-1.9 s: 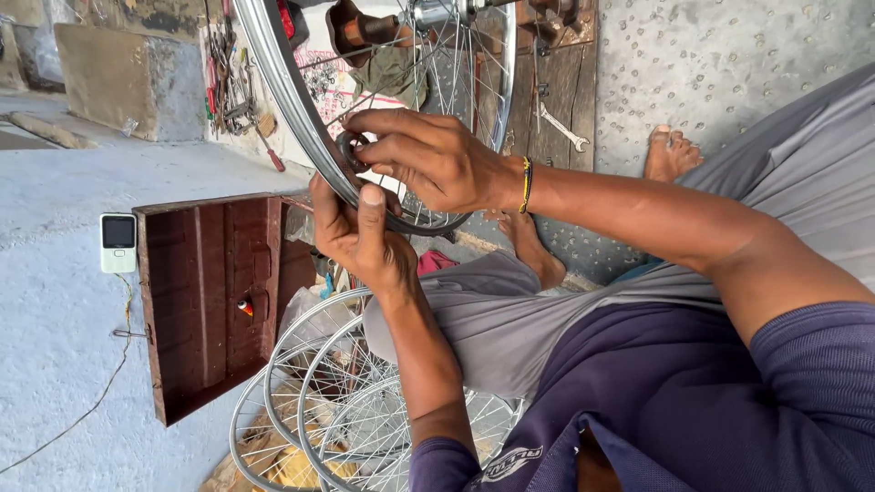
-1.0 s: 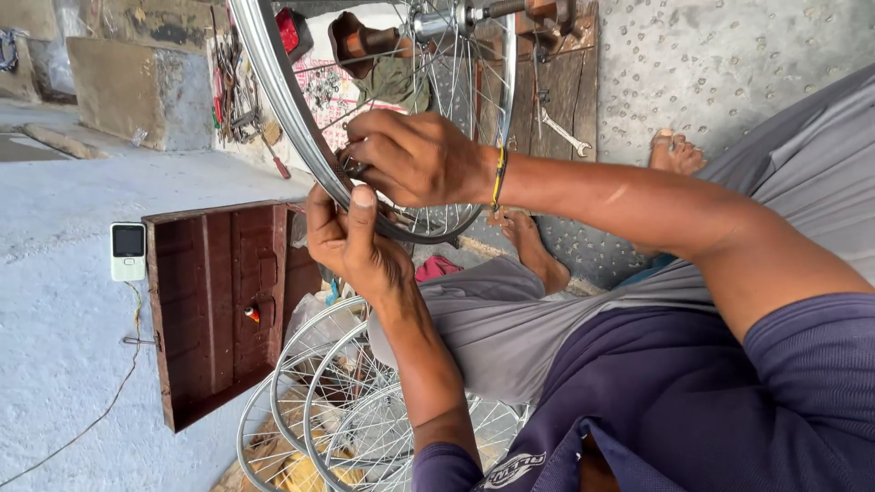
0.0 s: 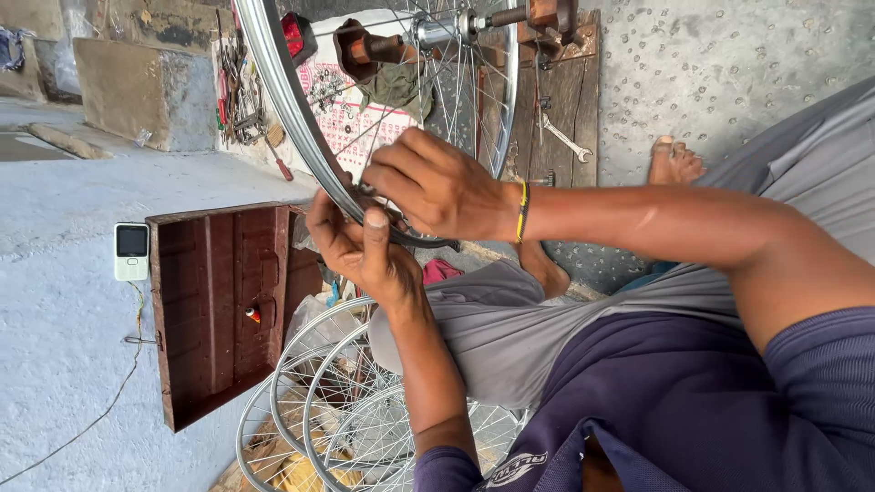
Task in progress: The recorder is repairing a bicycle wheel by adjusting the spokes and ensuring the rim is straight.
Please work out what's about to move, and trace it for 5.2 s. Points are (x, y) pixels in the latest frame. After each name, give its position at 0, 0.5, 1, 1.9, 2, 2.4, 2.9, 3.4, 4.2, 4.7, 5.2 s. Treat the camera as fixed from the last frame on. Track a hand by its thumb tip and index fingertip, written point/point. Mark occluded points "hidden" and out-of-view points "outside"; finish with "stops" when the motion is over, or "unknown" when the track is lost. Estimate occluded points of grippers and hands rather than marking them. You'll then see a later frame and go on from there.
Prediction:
silver spoked bicycle wheel: (390, 85) (394, 93) (393, 89) (388, 95) (395, 91) (393, 103) (399, 100) (401, 99) (389, 107) (408, 136) (398, 98)
round metal spoke key: (366, 189) (372, 167) (361, 174) (361, 179) (369, 176) (360, 175) (370, 167) (370, 176) (350, 160) (450, 156) (370, 165)
left hand: (380, 210)/(336, 187) (389, 212)/(354, 204) (379, 209)/(347, 186) (378, 212)/(367, 188) (380, 207)/(370, 191) (377, 205)/(360, 185) (384, 211)/(343, 182) (383, 213)/(351, 192) (367, 186)/(347, 165) (279, 211)/(252, 172) (349, 204)/(365, 213)
right hand: (394, 189)/(380, 172) (378, 168)/(364, 151) (379, 186)/(366, 167) (382, 189)/(372, 168) (384, 189)/(362, 162) (374, 195)/(370, 176) (388, 190)/(355, 157) (387, 191)/(358, 160) (370, 175)/(364, 151) (449, 168)/(456, 143) (391, 183)/(350, 140)

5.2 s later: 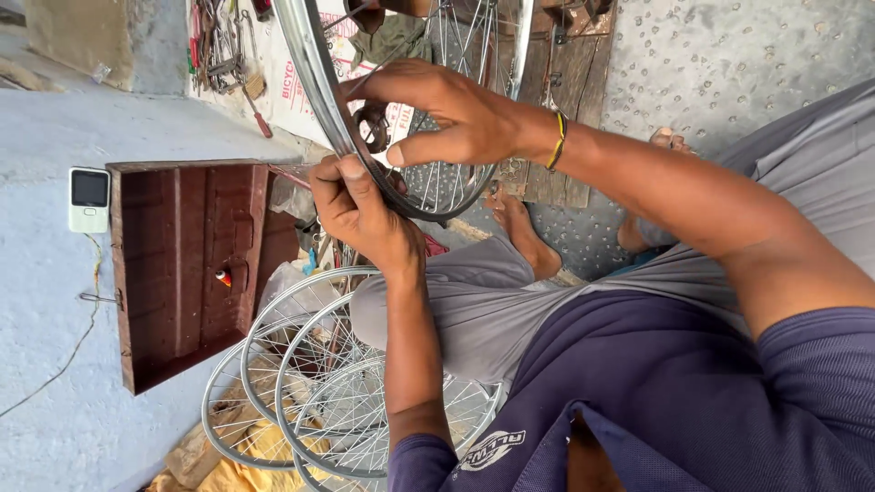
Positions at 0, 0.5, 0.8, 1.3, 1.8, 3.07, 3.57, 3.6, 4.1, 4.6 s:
silver spoked bicycle wheel: (407, 57) (407, 49) (408, 42) (409, 60) (410, 61) (409, 71) (415, 116) (406, 118) (416, 71) (413, 65)
left hand: (347, 167)/(361, 179) (326, 148)/(354, 150) (328, 142)/(343, 133) (333, 146)/(342, 137) (338, 149)/(350, 142) (324, 117)/(343, 116) (309, 75)/(318, 76) (293, 81)/(299, 79) (368, 174)/(373, 166) (349, 166)/(348, 147)
right hand: (393, 149)/(353, 97) (380, 148)/(376, 121) (384, 137)/(367, 100) (374, 125)/(375, 109) (394, 109)/(388, 84) (368, 132)/(370, 95) unknown

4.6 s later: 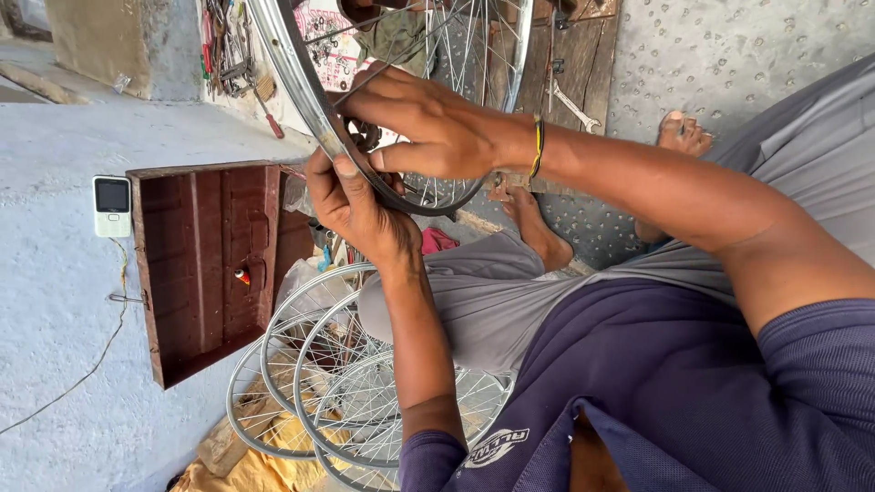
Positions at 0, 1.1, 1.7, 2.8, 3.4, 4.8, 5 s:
silver spoked bicycle wheel: (399, 57) (426, 114) (457, 117) (420, 132) (434, 120) (399, 49) (402, 51)
left hand: (340, 163)/(340, 143) (348, 72)/(338, 91) (429, 208)/(431, 200) (384, 74)/(363, 102) (462, 198)/(448, 193) (331, 145)/(348, 131) (332, 144)/(348, 133)
right hand: (378, 162)/(345, 114) (467, 38)/(483, 40) (526, 134)/(576, 134) (522, 134)/(571, 139) (520, 132)/(571, 137) (376, 137)/(356, 107) (371, 132)/(366, 111)

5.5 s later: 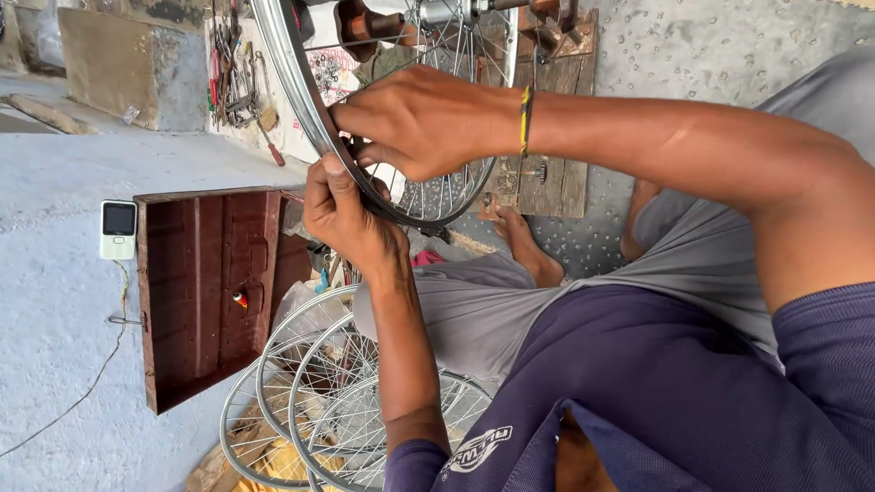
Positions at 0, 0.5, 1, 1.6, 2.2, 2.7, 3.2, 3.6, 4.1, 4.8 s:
silver spoked bicycle wheel: (396, 68) (399, 68) (398, 75) (393, 79) (393, 90) (395, 83) (408, 151) (460, 139) (470, 148) (459, 150)
round metal spoke key: (354, 145) (375, 137) (355, 147) (354, 151) (350, 142) (356, 154) hidden hidden hidden hidden
left hand: (330, 160)/(350, 161) (345, 176)/(360, 172) (331, 174)/(339, 168) (327, 171)/(354, 161) (328, 166)/(349, 151) (327, 167)/(350, 165) (325, 126)/(321, 114) (389, 221)/(414, 204) (488, 217)/(464, 199) (484, 206)/(475, 206)
right hand: (373, 159)/(361, 128) (384, 162)/(386, 140) (371, 160)/(342, 124) (379, 159)/(369, 137) stops

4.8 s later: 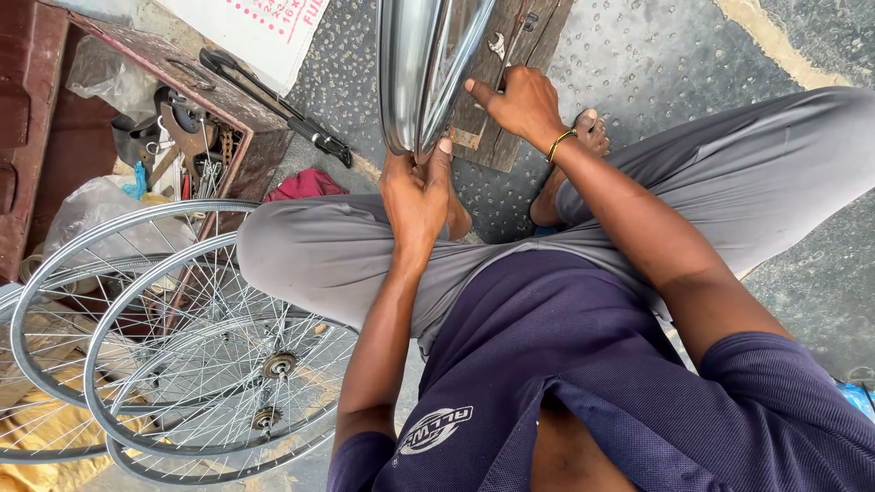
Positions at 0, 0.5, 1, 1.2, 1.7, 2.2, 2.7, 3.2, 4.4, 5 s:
silver spoked bicycle wheel: (429, 57) (427, 47) (432, 40) (434, 36) (408, 38) outside outside outside outside outside
round metal spoke key: hidden hidden hidden hidden hidden (412, 76) (402, 30) (398, 30) (378, 13) (379, 25)
right hand: (468, 89)/(511, 106) (466, 89)/(509, 112) (468, 87)/(511, 103) (465, 88)/(509, 107) (466, 90)/(512, 108) (429, 115)/(419, 63) (401, 58)/outside (422, 77)/(410, 23) (401, 70)/(398, 5) (403, 18)/outside

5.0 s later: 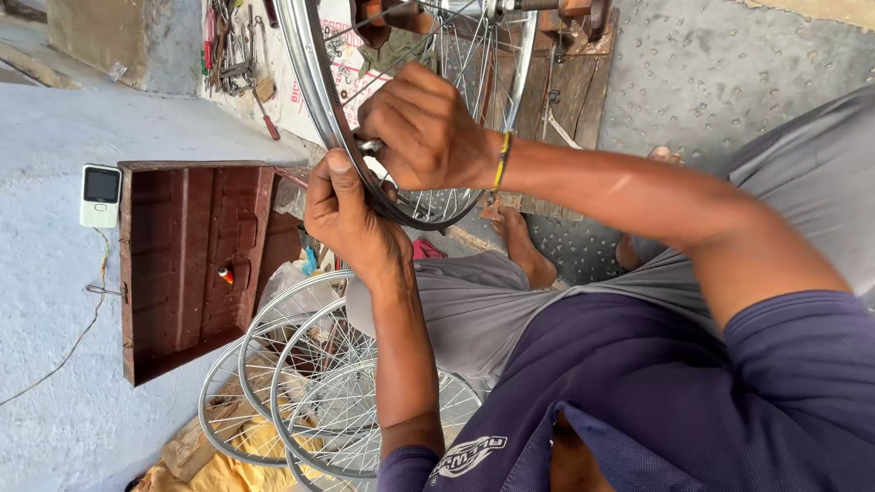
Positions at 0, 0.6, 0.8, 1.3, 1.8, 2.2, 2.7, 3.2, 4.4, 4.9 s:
silver spoked bicycle wheel: (413, 68) (411, 131) (456, 119) (464, 140) (454, 150) (450, 152) (393, 176) (430, 154) (422, 88) (420, 81)
round metal spoke key: (369, 146) (469, 58) hidden hidden hidden hidden hidden hidden (389, 168) (380, 156)
left hand: (331, 158)/(357, 171) (346, 149)/(345, 114) (400, 191)/(424, 177) (467, 214)/(458, 203) (482, 209)/(465, 194) (474, 208)/(458, 199) (351, 189)/(311, 174) (452, 210)/(431, 200) (369, 182)/(367, 172) (354, 178)/(363, 170)
right hand: (386, 137)/(379, 130) (463, 71)/(475, 61) (548, 130)/(579, 130) (521, 154)/(571, 159) (522, 154)/(568, 160) (520, 156)/(564, 165) (521, 155)/(566, 161) (519, 156)/(566, 163) (405, 193)/(382, 149) (391, 160)/(392, 137)

